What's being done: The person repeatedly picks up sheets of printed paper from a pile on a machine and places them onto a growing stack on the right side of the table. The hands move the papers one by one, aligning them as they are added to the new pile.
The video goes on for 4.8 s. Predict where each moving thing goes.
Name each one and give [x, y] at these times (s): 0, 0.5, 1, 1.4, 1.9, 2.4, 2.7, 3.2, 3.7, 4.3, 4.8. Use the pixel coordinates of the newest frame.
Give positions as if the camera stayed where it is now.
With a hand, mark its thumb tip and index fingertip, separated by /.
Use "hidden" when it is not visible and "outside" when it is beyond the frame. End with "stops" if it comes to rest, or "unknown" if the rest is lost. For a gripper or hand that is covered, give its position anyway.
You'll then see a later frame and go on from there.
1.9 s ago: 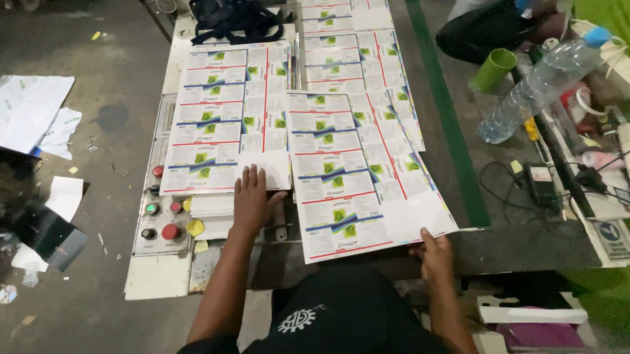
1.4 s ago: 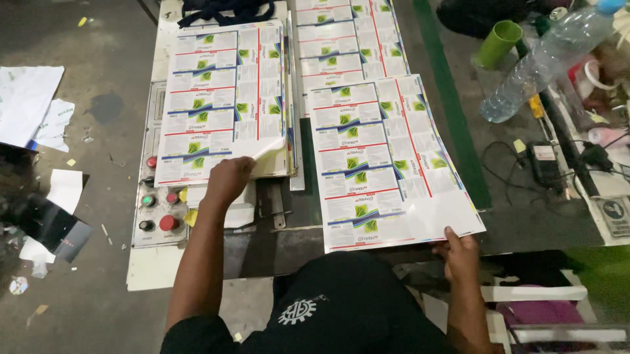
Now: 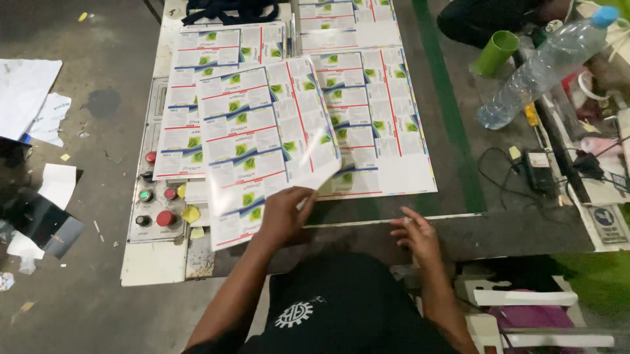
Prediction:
printed label sheet: [266, 148] [315, 162] [377, 162] [389, 163] [391, 164] [372, 147] [368, 127] [348, 54] stops
printed label sheet: [212, 69] [212, 69] [212, 69] [232, 104] [249, 123] [236, 128] [229, 136] [286, 173] [358, 162] [383, 161] [372, 162]
printed label sheet: hidden hidden hidden hidden [225, 45] [225, 45] [225, 45] [225, 45] [225, 45] [227, 108] [243, 128]
left hand: [311, 195]/[310, 192] [346, 223]/[345, 209] [274, 181]/[244, 157] [257, 176]/[252, 179] [269, 177]/[265, 180] [270, 181]/[266, 181] [270, 181]/[267, 176] [367, 246]/[368, 228] [272, 175]/[258, 159] [252, 167]/[251, 169] [274, 181]/[270, 184]
right hand: [410, 219]/[407, 208] [388, 220]/[384, 214] [440, 225]/[439, 218] [453, 233]/[453, 226] [455, 238]/[453, 232] [427, 214]/[425, 211] [426, 202]/[425, 195] [377, 223]/[368, 222] [431, 219]/[430, 212] [449, 237]/[447, 231] [436, 244]/[434, 238]

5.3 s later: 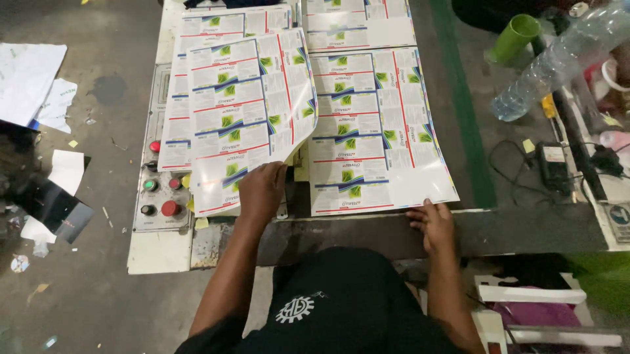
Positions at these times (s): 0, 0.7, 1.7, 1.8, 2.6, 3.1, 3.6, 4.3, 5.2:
printed label sheet: [377, 130] [362, 18] [362, 18] [362, 18] [362, 18] [362, 18] [362, 18] hidden hidden
printed label sheet: [252, 118] [312, 150] [394, 151] [397, 150] [380, 138] [364, 15] stops
printed label sheet: [226, 25] [226, 25] [229, 84] [234, 97] [244, 109] [262, 122] [314, 157] [362, 150] [402, 148]
left hand: [285, 169]/[282, 167] [363, 226]/[361, 208] [261, 153]/[261, 151] [266, 151]/[265, 149] [276, 162]/[274, 162] [304, 176]/[301, 176] [372, 240]/[374, 223] [273, 166]/[256, 148] [261, 161]/[250, 153]
right hand: [427, 199]/[424, 198] [377, 208]/[372, 200] [449, 224]/[449, 217] [449, 225]/[447, 219] [432, 209]/[428, 204] [424, 207]/[427, 195] [381, 214]/[376, 207] [433, 209]/[430, 203] [460, 217]/[460, 211]

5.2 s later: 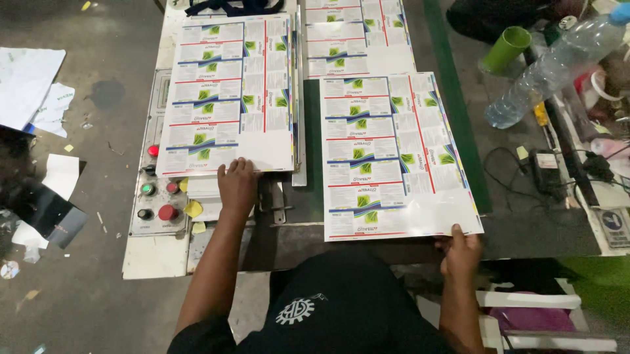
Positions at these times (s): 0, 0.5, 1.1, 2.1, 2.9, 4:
printed label sheet: [396, 155] [395, 128] [361, 92] [356, 5] stops
printed label sheet: [229, 92] [228, 91] [220, 78] [293, 114] [393, 135] [360, 82]
printed label sheet: hidden hidden hidden [212, 18] [212, 18] [210, 58]
left hand: [259, 171]/[248, 163] [247, 168]/[249, 172] [251, 167]/[248, 173] [349, 202]/[345, 195] [264, 172]/[246, 156] [252, 167]/[252, 173]
right hand: [454, 224]/[455, 218] [452, 203]/[452, 196] [423, 167]/[421, 162] [360, 192]/[354, 196] [444, 211]/[442, 208] [401, 151]/[398, 151]

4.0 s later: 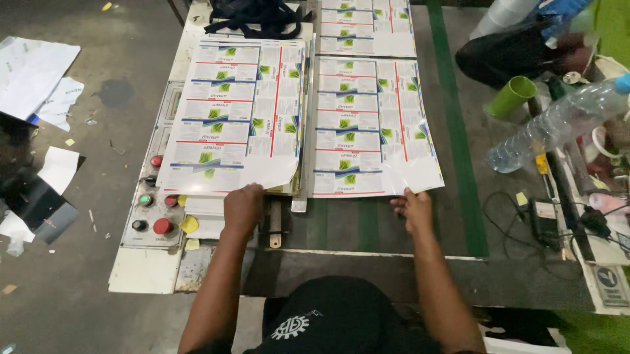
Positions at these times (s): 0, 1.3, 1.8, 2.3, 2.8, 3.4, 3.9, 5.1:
printed label sheet: [374, 126] [405, 80] [405, 80] [405, 80] [405, 80] [405, 80] [405, 80] hidden
printed label sheet: [234, 116] [343, 218] [413, 200] [412, 207] [389, 161] [382, 90] stops
printed label sheet: hidden [251, 129] [251, 129] [251, 129] [251, 129] [249, 118] [254, 155] [375, 162]
printed label sheet: hidden hidden hidden hidden hidden hidden [208, 69] [238, 119]
left hand: [257, 192]/[257, 197] [366, 270]/[366, 258] [325, 234]/[324, 222] [282, 204]/[260, 177] [274, 194]/[267, 176] [270, 174]/[262, 175] [324, 201]/[324, 196] [270, 194]/[263, 198]
right hand: [407, 188]/[404, 187] [384, 248]/[380, 243] [459, 259]/[457, 252] [444, 263]/[444, 255] [415, 205]/[411, 201] [411, 198]/[413, 188] [355, 218]/[349, 205] [429, 230]/[426, 225]

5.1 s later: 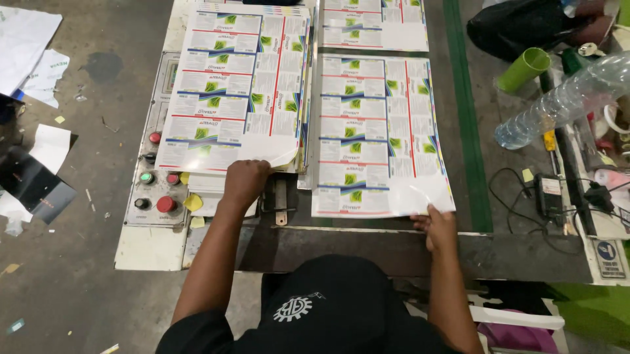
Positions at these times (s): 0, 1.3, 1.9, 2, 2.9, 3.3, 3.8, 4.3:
printed label sheet: [381, 134] [416, 43] [416, 43] [416, 43] [416, 43] [416, 43] hidden hidden
printed label sheet: [234, 88] [370, 165] [414, 177] [415, 179] [484, 60] stops
printed label sheet: hidden [234, 97] [245, 104] [245, 105] [270, 139] [307, 167] [379, 166] [404, 172]
printed label sheet: hidden hidden [279, 25] [279, 25] [279, 25] [279, 25] [279, 25] [298, 117]
left hand: [270, 169]/[263, 173] [305, 183]/[300, 168] [281, 157]/[276, 157] [285, 175]/[283, 173] [326, 205]/[327, 198] [367, 251]/[369, 241] [300, 192]/[288, 161] [287, 172]/[288, 165]
right hand: [430, 205]/[427, 200] [423, 230]/[421, 225] [449, 251]/[446, 246] [446, 252]/[443, 247] [415, 231]/[415, 219] [378, 235]/[370, 233] [440, 234]/[437, 230] [464, 252]/[462, 246]

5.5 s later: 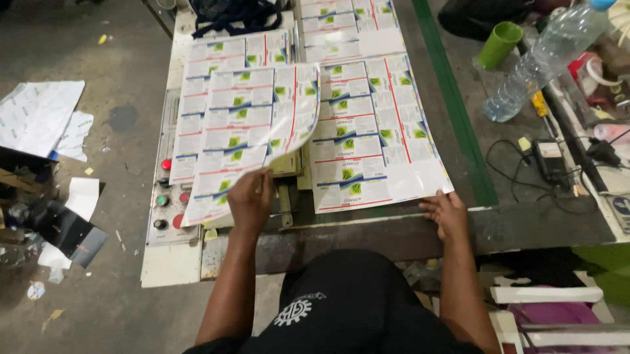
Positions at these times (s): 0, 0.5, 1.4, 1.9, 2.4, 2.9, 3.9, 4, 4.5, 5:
printed label sheet: [379, 133] [344, 44] [344, 44] [344, 44] [344, 44] [344, 44] [344, 44] [344, 44] [344, 44] hidden
printed label sheet: [254, 138] [290, 167] [371, 158] [390, 175] [393, 152] [367, 36] stops
printed label sheet: [226, 57] [226, 57] [226, 57] [226, 57] [226, 57] [137, 115] [405, 146] [402, 141] stops
left hand: [267, 175]/[265, 173] [347, 219]/[346, 214] [285, 187]/[273, 166] [278, 182]/[260, 158] [270, 171]/[266, 167] [260, 169]/[263, 165] [358, 196]/[358, 184] [340, 189]/[338, 175] [301, 183]/[273, 161] [280, 172]/[280, 167]
right hand: [439, 193]/[436, 189] [382, 229]/[378, 217] [431, 221]/[434, 214] [461, 247]/[463, 239] [458, 206]/[463, 198] [416, 242]/[420, 230] [433, 204]/[427, 201] [442, 201]/[436, 199] [453, 203]/[450, 199] [465, 218]/[464, 213]

